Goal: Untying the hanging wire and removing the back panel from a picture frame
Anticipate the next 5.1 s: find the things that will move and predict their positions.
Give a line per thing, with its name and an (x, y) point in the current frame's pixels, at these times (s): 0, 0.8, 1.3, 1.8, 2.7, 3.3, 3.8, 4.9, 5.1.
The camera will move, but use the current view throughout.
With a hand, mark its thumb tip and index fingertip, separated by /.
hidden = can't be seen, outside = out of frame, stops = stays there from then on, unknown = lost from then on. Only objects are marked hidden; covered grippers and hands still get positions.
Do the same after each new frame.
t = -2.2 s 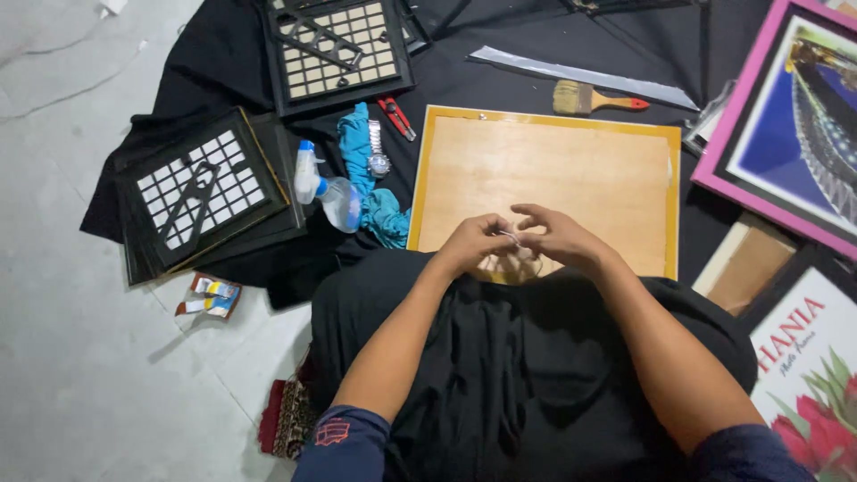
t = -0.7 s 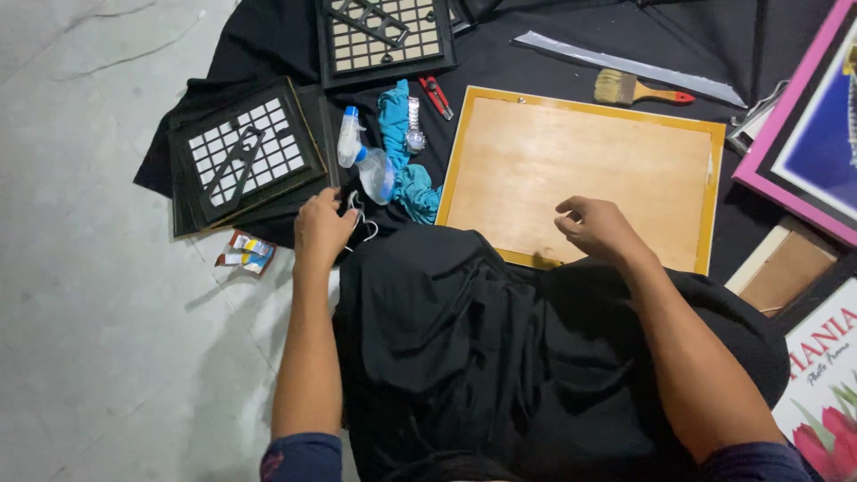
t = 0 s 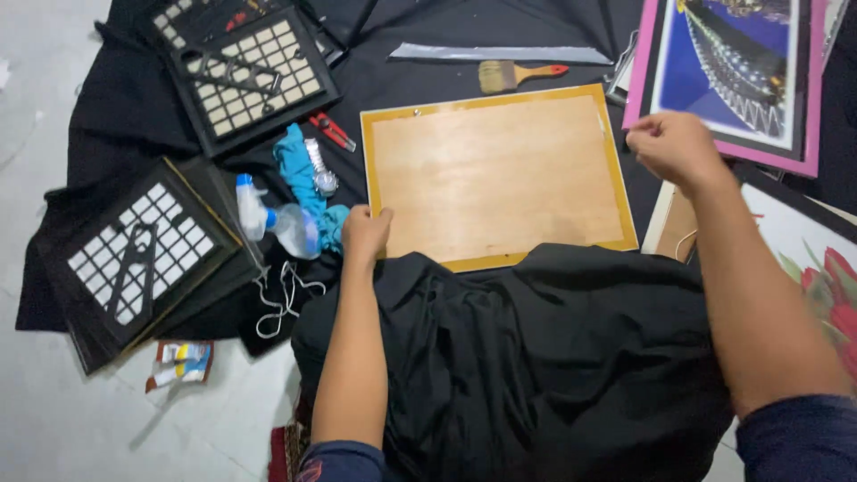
left hand: (385, 211)/(377, 222) (372, 211)/(361, 212) (362, 213)/(357, 229) (374, 217)/(365, 234) (385, 223)/(374, 232) (382, 227)/(374, 238) (383, 232)/(379, 239) (455, 220)/(456, 214) (461, 218)/(462, 208)
right hand: (639, 143)/(630, 139) (602, 200)/(609, 195) (599, 190)/(599, 198) (600, 188)/(599, 195) (600, 194)/(599, 198) (603, 188)/(603, 194) (598, 191)/(599, 195) (514, 222)/(511, 205) (513, 224)/(510, 205)

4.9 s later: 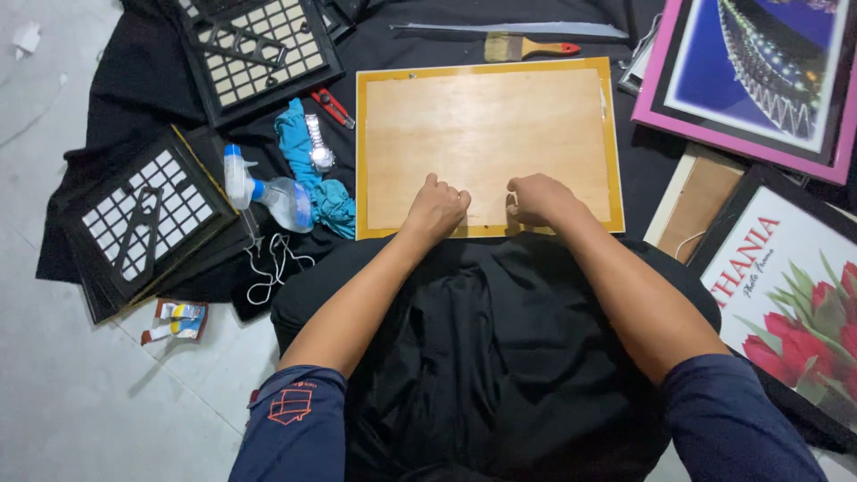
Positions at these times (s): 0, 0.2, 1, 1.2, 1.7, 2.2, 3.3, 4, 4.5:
yellow picture frame with glass: (487, 149) (487, 149) (487, 149) (487, 149) (489, 152) (490, 146) (456, 127) (455, 126) (469, 123)
wooden back panel: (487, 149) (487, 149) (487, 149) (487, 149) (488, 152) (488, 145) (442, 127) stops
left hand: (453, 205)/(455, 199) (461, 204)/(463, 194) (448, 192)/(443, 166) (408, 201)/(392, 181) (375, 181)/(367, 185) (368, 162)/(383, 176) (354, 136)/(382, 164) stops
right hand: (513, 211)/(513, 193) (511, 214)/(512, 194) (505, 224)/(509, 199) (533, 184)/(547, 168) (600, 166)/(626, 164) (598, 167)/(622, 175) (392, 167)/(370, 157) (404, 151)/(368, 146) (397, 144)/(376, 146)

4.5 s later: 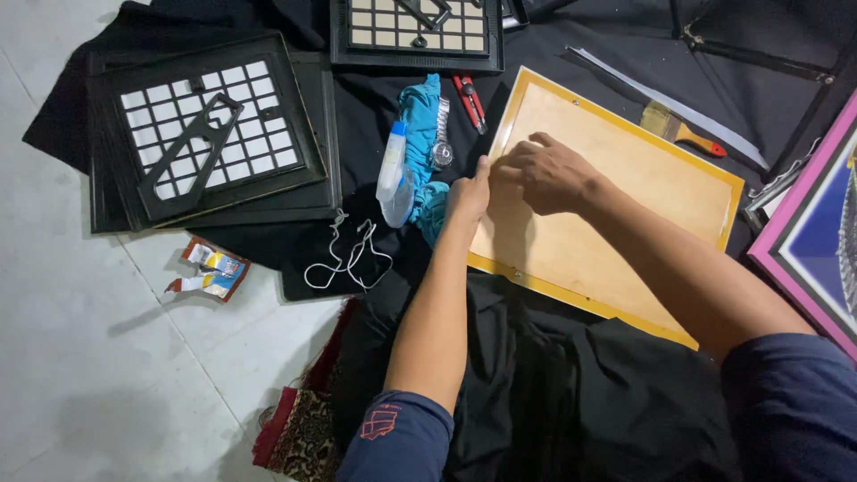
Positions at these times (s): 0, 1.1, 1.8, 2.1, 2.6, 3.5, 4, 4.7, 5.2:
yellow picture frame with glass: (605, 204) (607, 205) (606, 216) (627, 254) stops
wooden back panel: (605, 204) (604, 199) (628, 204) (607, 229) (623, 194) (764, 278) (770, 273) (826, 134) (756, 114)
left hand: (484, 158)/(481, 194) (491, 158)/(481, 197) (517, 164)/(506, 189) (504, 178)/(498, 199) (486, 194)/(478, 207) (545, 247)/(545, 239) (549, 234)/(561, 229) (529, 198)/(542, 190) (530, 190)/(534, 181)
right hand: (529, 188)/(499, 176) (532, 76)/(552, 80) (544, 66)/(567, 63) (601, 217)/(638, 182) (650, 335)/(639, 319) (807, 330)/(790, 328) (764, 324)/(763, 318) (830, 121)/(817, 129) (795, 122)/(796, 95)

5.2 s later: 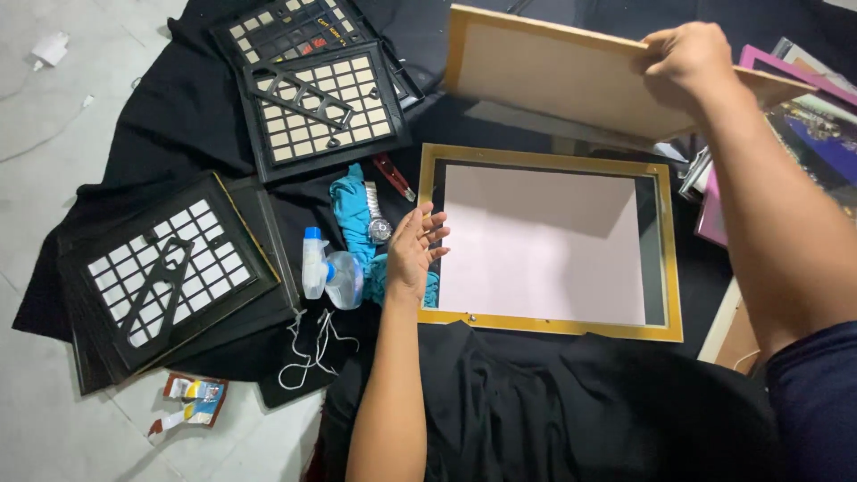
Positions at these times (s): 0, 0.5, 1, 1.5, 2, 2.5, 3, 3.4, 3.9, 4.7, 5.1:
wooden back panel: (609, 78) (603, 50) (654, 91) stops
pale pink paper sheet: (541, 244) (541, 244) (541, 244) (541, 244) (537, 218) (469, 133) (92, 131) (153, 231) (219, 283) stops
clear spray bottle with blue nozzle: (332, 272) (332, 272) (332, 272) (332, 272) (332, 272) (332, 272) (332, 272) (332, 272) (332, 272) (345, 265) (453, 294)
left hand: (415, 214)/(431, 204) (423, 215)/(429, 212) (428, 228)/(426, 236) (475, 271)/(431, 245) (461, 250)/(448, 243) (367, 218)/(366, 225) (185, 296)/(190, 281) (205, 310)/(210, 306) (337, 281)/(250, 278) (348, 239)/(332, 231) (461, 251)/(446, 245)
right hand: (654, 70)/(644, 47) (655, 7)/(664, 13) (661, 259)/(673, 239) (608, 263)/(628, 246) (602, 268)/(637, 256) (622, 262)/(640, 245) (604, 268)/(618, 255) (608, 270)/(621, 257) (607, 269)/(617, 253) (558, 300)/(578, 256) (560, 292)/(570, 261)

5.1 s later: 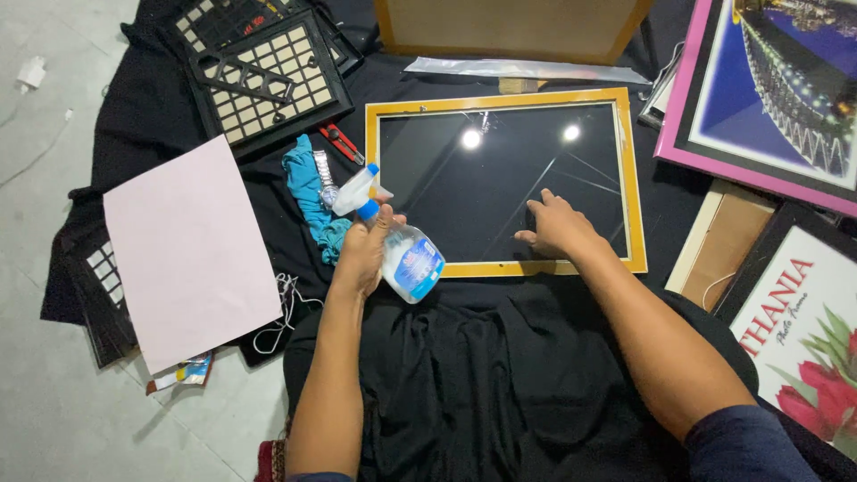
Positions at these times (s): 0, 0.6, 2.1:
clear spray bottle with blue nozzle: (395, 244) (418, 269) (282, 239)
left hand: (388, 202)/(387, 201) (427, 217)/(435, 225) (344, 240)/(292, 259)

